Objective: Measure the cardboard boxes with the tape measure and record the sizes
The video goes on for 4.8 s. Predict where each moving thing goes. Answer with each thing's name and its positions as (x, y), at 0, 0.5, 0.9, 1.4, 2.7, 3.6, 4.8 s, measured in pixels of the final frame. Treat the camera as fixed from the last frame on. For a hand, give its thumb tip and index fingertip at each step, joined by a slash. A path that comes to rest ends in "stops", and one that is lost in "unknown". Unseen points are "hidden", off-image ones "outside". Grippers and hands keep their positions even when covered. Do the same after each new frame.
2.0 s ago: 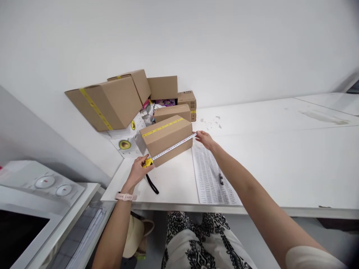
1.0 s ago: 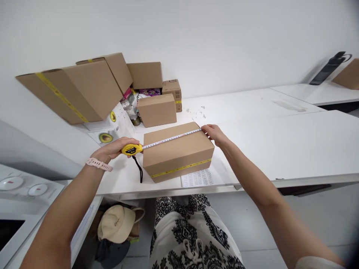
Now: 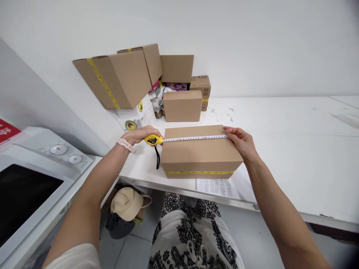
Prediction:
cardboard box with yellow tape: (201, 151) (200, 151) (190, 146) stops
yellow tape measure: (153, 139) (153, 140) (154, 140) (213, 236) (222, 197) (156, 205) (207, 190)
left hand: (163, 136)/(163, 141) (162, 136)/(162, 141) (163, 137)/(162, 140) (216, 218)/(218, 200) (224, 172)/(220, 166) (151, 182)/(155, 185) (211, 167)/(211, 173)
right hand: (226, 133)/(228, 133) (225, 133)/(228, 131) (227, 133)/(234, 139) (204, 118)/(211, 116) (200, 126)/(206, 126) (257, 131)/(243, 133) (207, 118)/(196, 105)

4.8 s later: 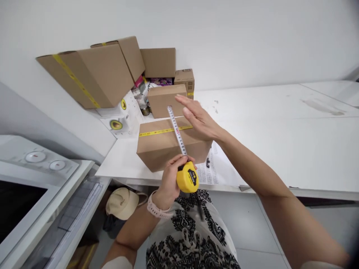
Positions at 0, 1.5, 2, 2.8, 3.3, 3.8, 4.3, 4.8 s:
yellow tape measure: (188, 178) (188, 173) (191, 173) (193, 213) (209, 210) (202, 174) hidden hidden
black and white pen: (208, 160) (208, 160) (208, 160) (208, 160) (208, 160) (211, 157) (244, 146) (237, 146)
left hand: (191, 157)/(192, 163) (191, 152)/(191, 148) (192, 152)/(193, 148) (200, 191)/(212, 194) (221, 219)/(213, 178) (202, 173)/(210, 171) (206, 161)/(213, 160) (210, 163)/(216, 159)
right hand: (183, 111)/(174, 99) (177, 118)/(178, 120) (177, 118)/(178, 120) (225, 136)/(232, 134) (229, 164)/(227, 163) (213, 146)/(212, 152) (224, 145)/(225, 147) (219, 150)/(223, 152)

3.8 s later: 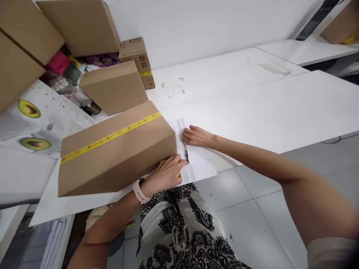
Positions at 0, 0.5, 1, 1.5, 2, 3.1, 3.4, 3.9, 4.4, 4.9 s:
black and white pen: (186, 149) (214, 131) (208, 132) (206, 132) stops
left hand: (177, 174)/(186, 167) (180, 157)/(187, 154) (185, 158)/(190, 152) stops
right hand: (185, 137)/(186, 143) (194, 135)/(196, 135) (191, 140)/(195, 142) (190, 140)/(195, 142) (191, 141)/(196, 142) stops

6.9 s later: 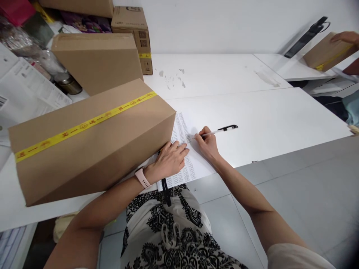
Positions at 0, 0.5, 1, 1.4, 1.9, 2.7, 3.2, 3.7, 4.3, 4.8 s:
cardboard box with yellow tape: (95, 143) (95, 143) (95, 143) (95, 143) (95, 143) (133, 163) (139, 164) (136, 165) (136, 170) (115, 197)
yellow tape measure: hidden (174, 157) (164, 186) (113, 223) (52, 222) outside outside outside outside outside
black and white pen: (214, 132) (194, 151) (180, 255) stops
left hand: (183, 157)/(188, 151) (175, 159)/(176, 142) (172, 191)/(155, 159) (125, 222)/(106, 194) (68, 220)/(65, 193) outside/(36, 210) (12, 184)/(47, 188) (13, 181)/(45, 186) (13, 200)/(42, 195) outside/(139, 256)
right hand: (194, 134)/(200, 137) (195, 137)/(185, 131) (177, 177)/(169, 172) (180, 165)/(178, 162) (171, 126)/(170, 125) (178, 126)/(183, 132) (174, 127)/(178, 121) (175, 128)/(179, 121) (175, 128)/(180, 129) (157, 91)/(164, 101)

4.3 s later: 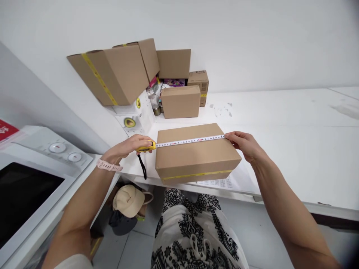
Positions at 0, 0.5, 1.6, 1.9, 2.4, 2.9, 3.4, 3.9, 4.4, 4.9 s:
cardboard box with yellow tape: (195, 152) (191, 154) (191, 154) (191, 154) (191, 154) (189, 153) (186, 142) (177, 130) stops
yellow tape measure: (146, 146) (180, 205) (223, 214) (222, 211) (199, 210) (152, 192) (150, 163) (199, 169) (208, 177) (210, 177)
left hand: (153, 145)/(154, 150) (193, 201)/(195, 188) (228, 203)/(207, 172) (226, 199)/(208, 171) (206, 215)/(202, 196) (148, 191)/(146, 178) (147, 154)/(149, 148) (200, 150)/(198, 157) (206, 158)/(208, 165) (207, 160)/(207, 165)
right hand: (223, 136)/(226, 139) (219, 112)/(221, 117) (193, 130)/(198, 130) (194, 129)/(197, 128) (233, 120)/(229, 116) (228, 174)/(221, 163) (219, 132)/(220, 121) (191, 116)/(185, 115) (189, 118)/(185, 122) (188, 118)/(186, 123)

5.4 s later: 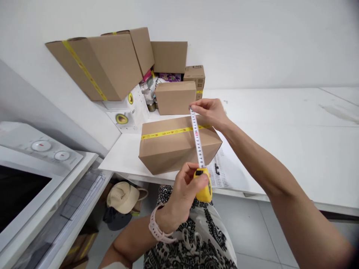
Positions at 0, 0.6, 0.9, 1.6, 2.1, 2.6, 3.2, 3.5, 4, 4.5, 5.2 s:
yellow tape measure: (203, 185) (207, 172) (197, 153) (200, 147) stops
black and white pen: (217, 166) (217, 166) (219, 161) (253, 146) (245, 148) (246, 147) stops
left hand: (208, 175)/(201, 171) (214, 182)/(206, 154) (199, 159)/(200, 142) (226, 166)/(223, 163) (227, 171)/(224, 162) stops
right hand: (192, 106)/(190, 107) (228, 155)/(227, 158) (216, 154)/(214, 150) (242, 139)/(235, 143) (223, 147)/(229, 151) (226, 152)/(232, 154) stops

